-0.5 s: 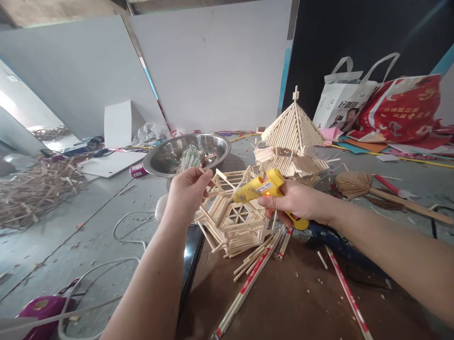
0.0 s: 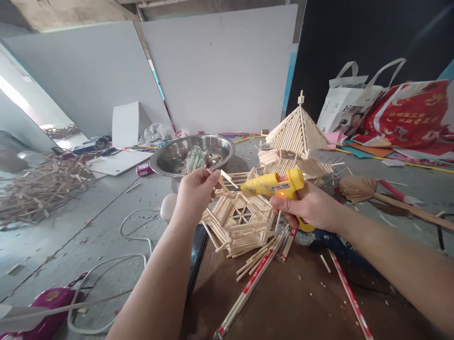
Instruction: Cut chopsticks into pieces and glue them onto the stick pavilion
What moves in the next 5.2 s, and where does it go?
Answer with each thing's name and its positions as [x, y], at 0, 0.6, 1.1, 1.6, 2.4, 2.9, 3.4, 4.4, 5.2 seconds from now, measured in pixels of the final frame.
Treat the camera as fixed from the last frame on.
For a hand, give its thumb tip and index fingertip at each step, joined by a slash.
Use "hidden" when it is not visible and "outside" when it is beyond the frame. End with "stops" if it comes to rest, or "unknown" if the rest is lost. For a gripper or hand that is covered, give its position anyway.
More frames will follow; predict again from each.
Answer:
yellow hot glue gun: [279, 186] [275, 190] [274, 190] [288, 175] [280, 174] [302, 167] [350, 205] outside hidden
hexagonal stick pavilion frame: [240, 214] [240, 214] [240, 214] [240, 214] [239, 212] [240, 208] outside outside outside
short chopstick piece: [221, 182] [220, 183] [221, 182] [215, 184] [210, 175] [207, 163] [269, 267] [283, 265] [312, 241]
left hand: [220, 174]/[218, 185] [222, 173]/[218, 185] [220, 173]/[218, 185] [216, 175]/[213, 187] [209, 169]/[209, 174] [202, 151]/[206, 157] [252, 226]/[260, 244] [279, 246]/[283, 257] [327, 235]/[316, 233]
right hand: [270, 204]/[275, 208] [267, 212]/[270, 213] [267, 210]/[267, 209] [281, 174]/[274, 184] [274, 173]/[268, 179] [299, 164]/[285, 171] unknown

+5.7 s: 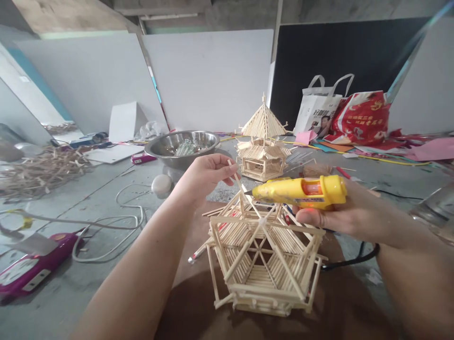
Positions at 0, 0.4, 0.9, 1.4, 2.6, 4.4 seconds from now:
yellow hot glue gun: hidden hidden [318, 158] [327, 153] [294, 185] [292, 187]
short chopstick piece: [236, 175] [232, 170] [255, 187] hidden [232, 165] [231, 165]
left hand: [239, 167]/[238, 172] [237, 164]/[233, 167] [253, 175]/[248, 174] [272, 206]/[275, 212] [239, 163]/[235, 171] [239, 163]/[235, 170]

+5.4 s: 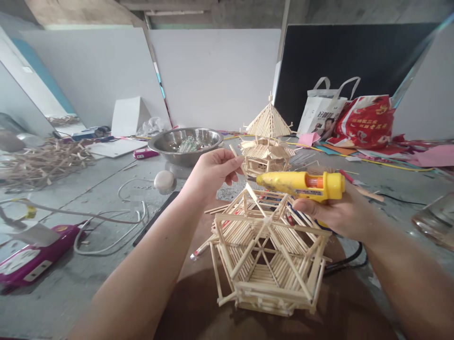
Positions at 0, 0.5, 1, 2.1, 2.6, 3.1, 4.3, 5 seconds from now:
yellow hot glue gun: [302, 185] [303, 186] hidden [305, 187] [311, 190] [311, 190] [351, 195] [348, 200]
short chopstick piece: [238, 161] [238, 161] [237, 161] [235, 160] [235, 161] [236, 161] [250, 191] [250, 196]
left hand: [244, 160]/[239, 167] [243, 158]/[237, 166] [241, 157]/[236, 166] [239, 156]/[235, 163] [237, 155]/[235, 158] [236, 155]/[235, 159] [252, 200]/[257, 201] [249, 203]/[255, 206]

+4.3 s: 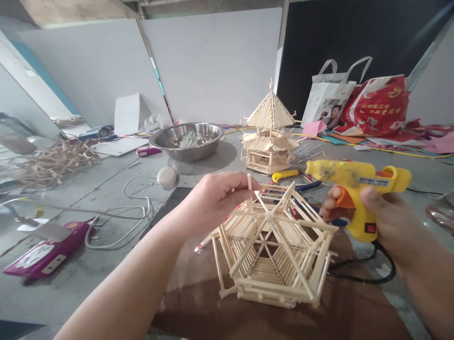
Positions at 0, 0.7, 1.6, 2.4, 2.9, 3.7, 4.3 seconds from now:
yellow hot glue gun: [358, 185] [354, 191] stops
left hand: [252, 194]/[257, 195] [248, 197]/[255, 200] [249, 200]/[253, 204] [249, 199]/[259, 199] [248, 205]/[254, 202] [248, 202]/[253, 200] [251, 201]/[257, 200]
right hand: [360, 190]/[336, 194] [371, 196]/[336, 203] [368, 198]/[335, 197] [366, 201]/[338, 207] [364, 200]/[335, 204] stops

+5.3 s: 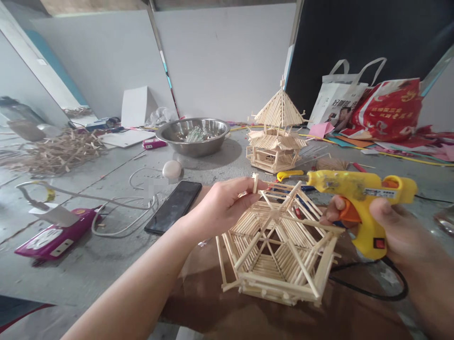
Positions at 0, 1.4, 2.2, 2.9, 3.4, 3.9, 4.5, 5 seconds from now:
yellow hot glue gun: [363, 195] [362, 195] [362, 195] [362, 196] [354, 188] [358, 190] [360, 199] [346, 207]
hexagonal stick pavilion frame: [274, 246] [274, 246] [274, 246] [274, 246] [272, 246] [273, 244] [270, 242] [266, 238]
left hand: [257, 198]/[267, 194] [258, 198]/[267, 191] [257, 199]/[268, 191] [253, 198]/[257, 190] [230, 206]/[235, 197] [232, 204]/[237, 196] [234, 186]/[233, 183] [230, 174]/[235, 173]
right hand: [373, 206]/[339, 204] [373, 207]/[341, 209] [376, 204]/[340, 200] [375, 207]/[340, 205] [382, 189]/[343, 203] [381, 190]/[344, 200] [384, 206]/[345, 214] [373, 216]/[335, 229]

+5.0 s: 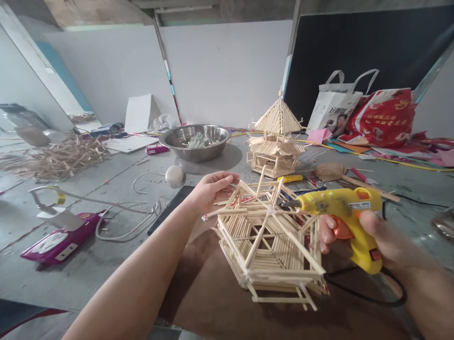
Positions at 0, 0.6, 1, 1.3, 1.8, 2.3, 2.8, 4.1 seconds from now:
yellow hot glue gun: [343, 210] [341, 210] [342, 209] [333, 210] [341, 206] [330, 193] [326, 190] [329, 194]
short chopstick piece: hidden hidden hidden hidden [202, 161] [216, 170] [218, 159] hidden
left hand: [232, 179]/[237, 178] [226, 205]/[224, 204] [222, 205]/[221, 205] [220, 201]/[222, 201] [210, 168]/[208, 167] [224, 173]/[220, 178] [223, 170]/[227, 170] [260, 171]/[248, 182]
right hand: [368, 218]/[334, 231] [367, 212]/[334, 234] [365, 215]/[335, 228] [350, 213]/[322, 227] [359, 213]/[325, 222] [338, 207]/[322, 218] [350, 193]/[317, 202] [353, 197]/[322, 211]

